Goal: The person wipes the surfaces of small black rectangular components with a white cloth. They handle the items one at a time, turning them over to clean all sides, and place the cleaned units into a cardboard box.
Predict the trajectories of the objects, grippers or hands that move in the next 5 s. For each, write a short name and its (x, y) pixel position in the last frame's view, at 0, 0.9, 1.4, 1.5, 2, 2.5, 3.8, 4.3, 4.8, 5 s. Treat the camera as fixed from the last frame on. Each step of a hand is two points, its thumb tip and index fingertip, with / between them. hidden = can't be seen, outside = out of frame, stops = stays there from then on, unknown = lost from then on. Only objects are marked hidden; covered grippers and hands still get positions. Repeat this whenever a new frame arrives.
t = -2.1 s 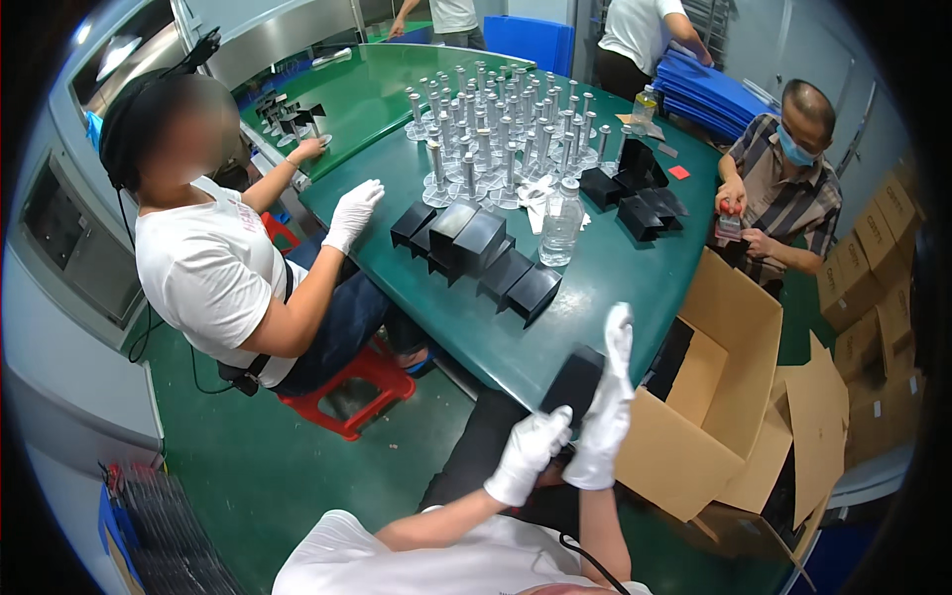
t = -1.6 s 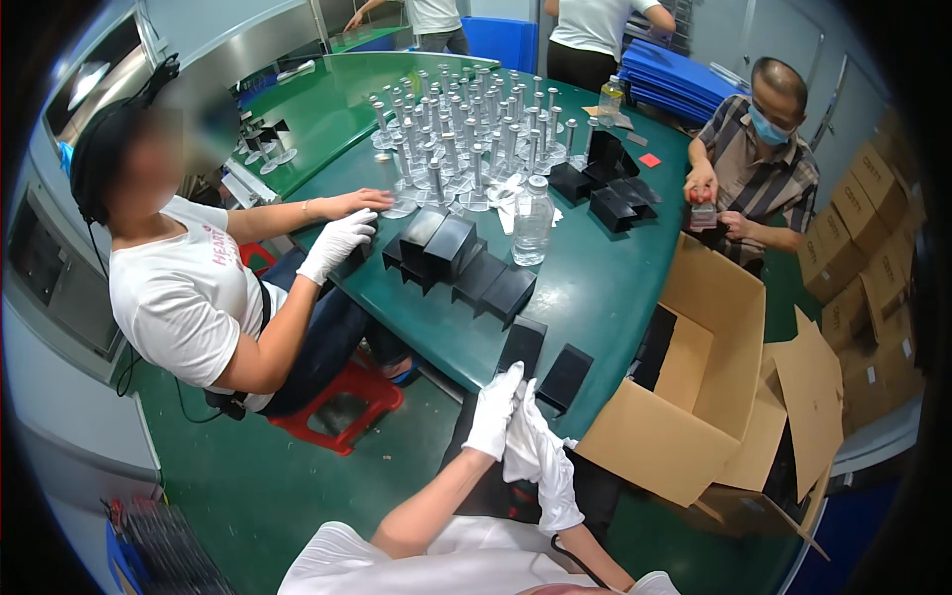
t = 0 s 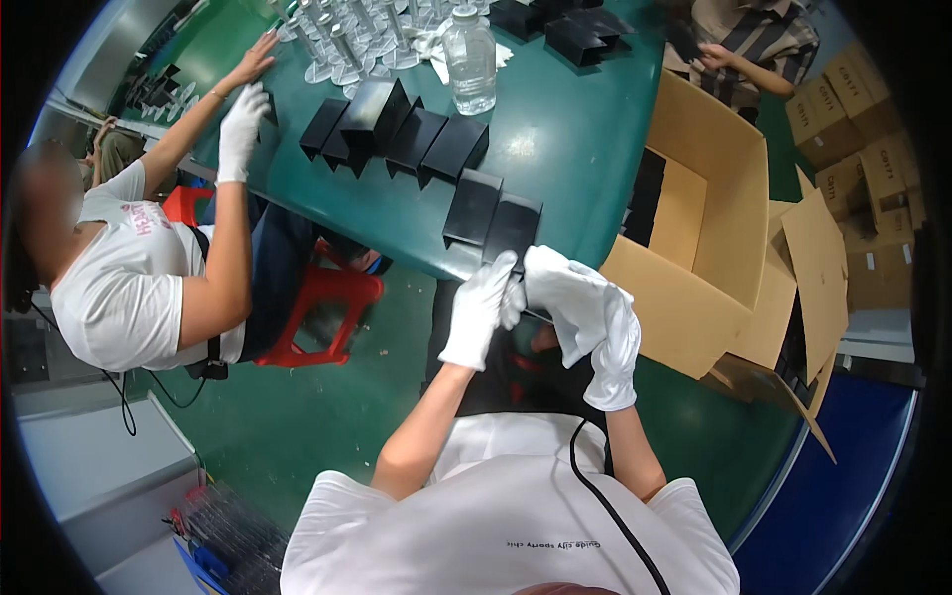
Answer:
white cloth: (568, 297) (561, 262) (557, 262) (554, 257) (544, 251) (528, 256) (562, 260) (550, 270) (529, 256) (573, 276)
black rectangular component: (473, 208) (472, 170) (449, 145) (443, 143) (421, 142) stops
black rectangular component: (512, 234) (492, 191) (473, 169) (472, 164) (453, 158) (459, 165) stops
black rectangular component: hidden hidden hidden hidden hidden hidden (589, 4) (577, 7) (565, 58) (532, 142)
black rectangular component: hidden hidden hidden hidden hidden hidden (604, 27) (602, 21) (586, 74) (563, 179)
left hand: (509, 263)/(519, 288) (470, 213)/(466, 198) (451, 191)/(445, 177) (445, 184)/(436, 177) (426, 180)/(416, 163) (498, 155)/(499, 148) (587, 20)/outside (584, 20)/(590, 39) (558, 86)/(555, 97) (521, 183)/(516, 181)
right hand: (598, 309)/(590, 279) (533, 256)/(567, 221) (539, 248)/(557, 222) (536, 256)/(564, 235) (568, 243)/(556, 237) (554, 245)/(540, 240) (562, 256)/(560, 235) (557, 262)/(546, 244) (554, 255)/(564, 234) (618, 262)/(605, 259)

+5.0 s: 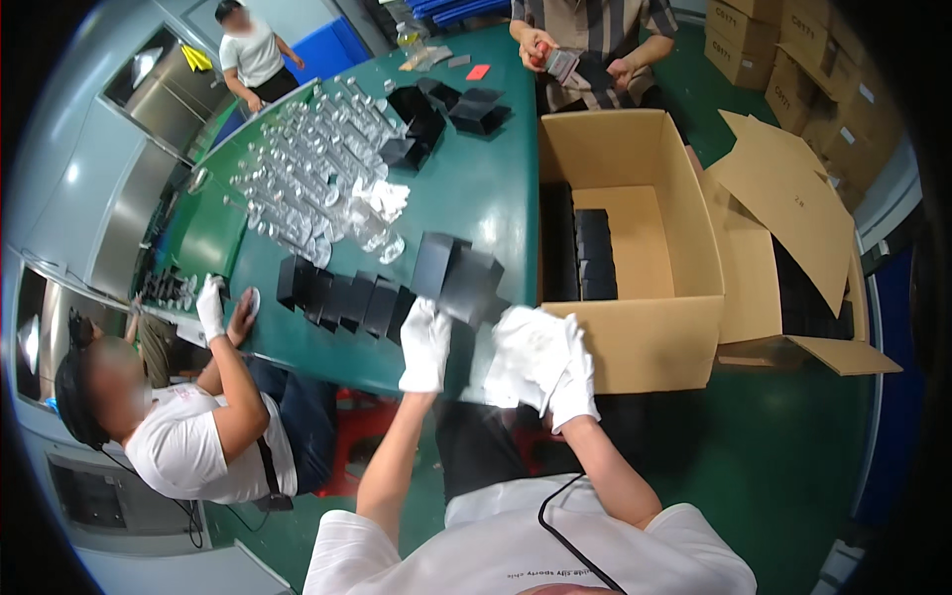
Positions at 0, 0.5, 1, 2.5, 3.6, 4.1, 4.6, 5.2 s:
white cloth: (521, 357) (474, 344) (440, 318) (547, 290) (557, 340) (505, 447) (539, 422) (448, 343)
black rectangular component: (439, 268) (440, 347) hidden (479, 396) (449, 401) (456, 348) (426, 352) (423, 384)
black rectangular component: (473, 286) (462, 319) hidden (495, 346) (479, 352) (493, 363) (467, 351) (467, 351)
left hand: (442, 304)/(441, 303) (462, 369)/(460, 363) (480, 374)/(466, 356) (450, 382)/(466, 373) (477, 399)/(477, 394) (474, 382)/(473, 365) (474, 379)/(461, 369) (451, 421)/(459, 413)
right hand: (550, 330)/(551, 329) (463, 386)/(448, 357) (424, 350)/(419, 321) (547, 340)/(546, 312) (566, 383)/(571, 354) (519, 399)/(503, 394) (559, 389)/(546, 384) (460, 391)/(457, 390)

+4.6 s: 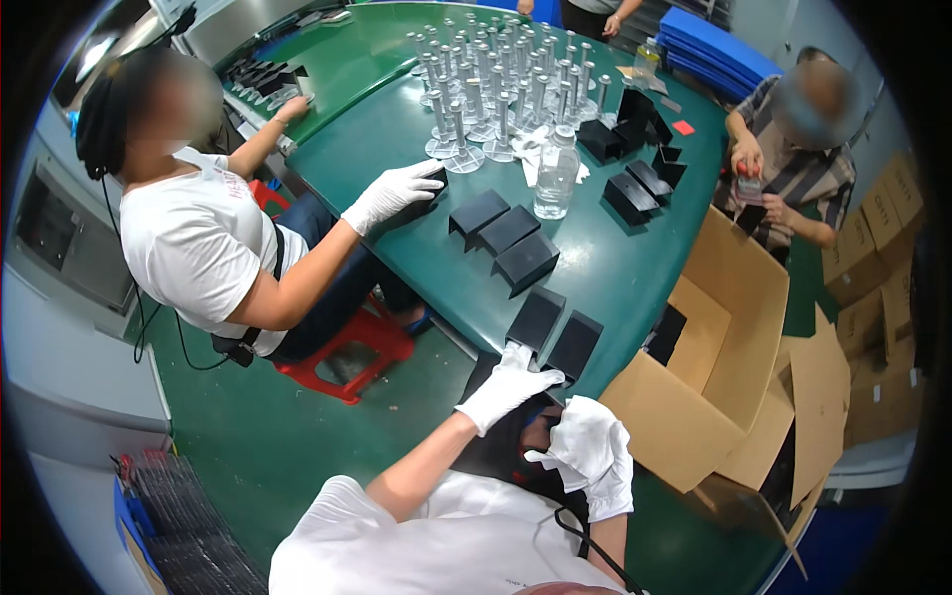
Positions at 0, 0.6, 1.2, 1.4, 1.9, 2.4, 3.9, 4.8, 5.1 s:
white cloth: (580, 442) (574, 329) (563, 418) (613, 404) (619, 342) (606, 406) (599, 412) (597, 411) (594, 427)
black rectangular component: (535, 320) (540, 352) (460, 236) stops
black rectangular component: (573, 347) (573, 347) (573, 347) (573, 347) (585, 373) (568, 319) (489, 212) stops
pair of black rectangular components: (637, 193) (637, 193) (637, 193) (637, 193) (637, 193) (637, 193) (637, 193) (645, 163) (633, 197)
left hand: (560, 372)/(542, 354) (532, 399)/(540, 395) (497, 342)/(516, 340) (546, 377)/(562, 388) (596, 410)/(584, 414) (563, 338)/(570, 354) (622, 169)/(628, 150) (644, 167)/(647, 184) (623, 214)/(617, 222)
right hand: (621, 425)/(603, 413) (556, 377)/(547, 374) (618, 423)/(592, 404) (671, 411)/(649, 384) (592, 365)/(596, 342) (640, 407)/(621, 397) (608, 437)/(616, 412) (608, 437)/(619, 414) (643, 415)/(616, 403)

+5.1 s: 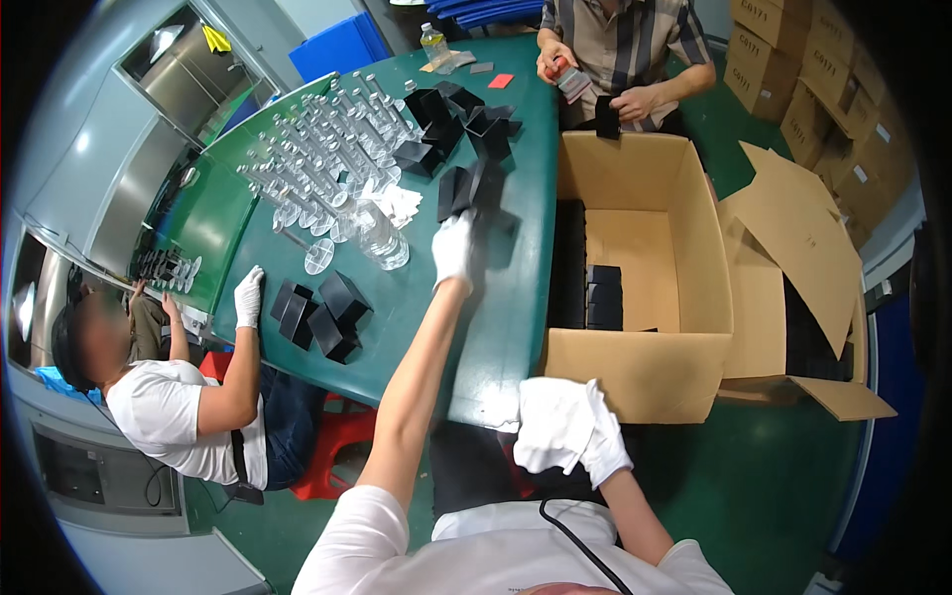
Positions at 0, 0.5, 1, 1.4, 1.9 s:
white cloth: (553, 422) (466, 346) (462, 339) (528, 405) (483, 393)
pair of black rectangular components: (466, 192) (461, 323) (494, 343) (468, 348) (482, 340)
left hand: (468, 214)/(468, 224) (464, 383)/(465, 371) (468, 383)/(454, 368) (461, 374)/(452, 354) (470, 392)/(462, 371)
right hand: (596, 386)/(567, 388) (454, 395)/(441, 356) (422, 383)/(413, 357) (548, 402)/(547, 387) (470, 439)/(481, 399)

